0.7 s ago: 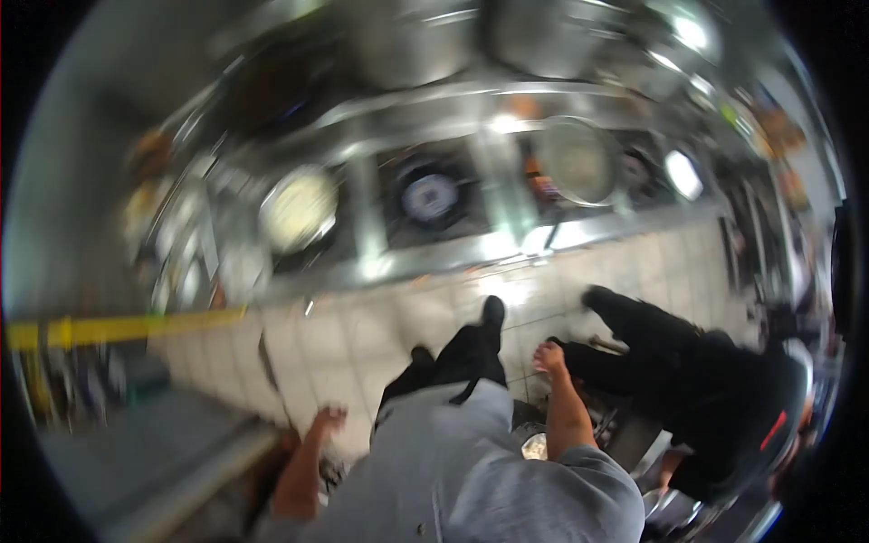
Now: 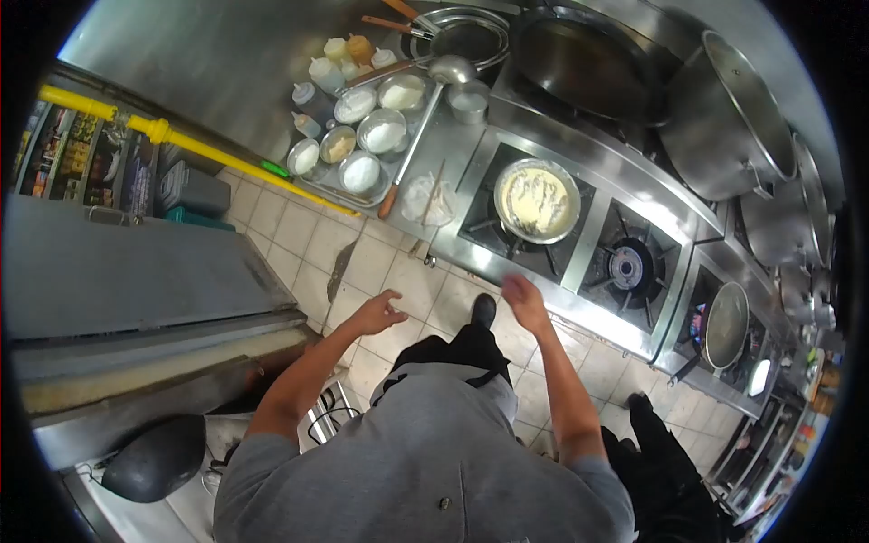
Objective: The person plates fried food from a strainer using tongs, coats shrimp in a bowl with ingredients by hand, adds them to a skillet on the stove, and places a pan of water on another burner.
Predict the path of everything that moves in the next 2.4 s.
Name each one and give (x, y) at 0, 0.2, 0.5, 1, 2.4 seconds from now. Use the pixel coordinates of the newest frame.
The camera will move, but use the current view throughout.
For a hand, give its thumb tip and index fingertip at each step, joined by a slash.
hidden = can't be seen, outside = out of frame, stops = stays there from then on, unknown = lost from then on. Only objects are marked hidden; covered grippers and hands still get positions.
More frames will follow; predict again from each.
thin knife: (433, 194) (430, 191) (451, 188) (458, 176) (448, 172)
clear plastic glove: (426, 201) (426, 201) (444, 183) (430, 195) (409, 179)
left hand: (408, 315)/(401, 295) (388, 277)/(387, 257) (427, 204)/(430, 179) (419, 221)/(421, 201) (367, 192)/(374, 183)
right hand: (507, 293)/(508, 280) (430, 211)/(443, 213) (447, 221)/(448, 227) (451, 204)/(456, 212) (448, 202)/(456, 201)

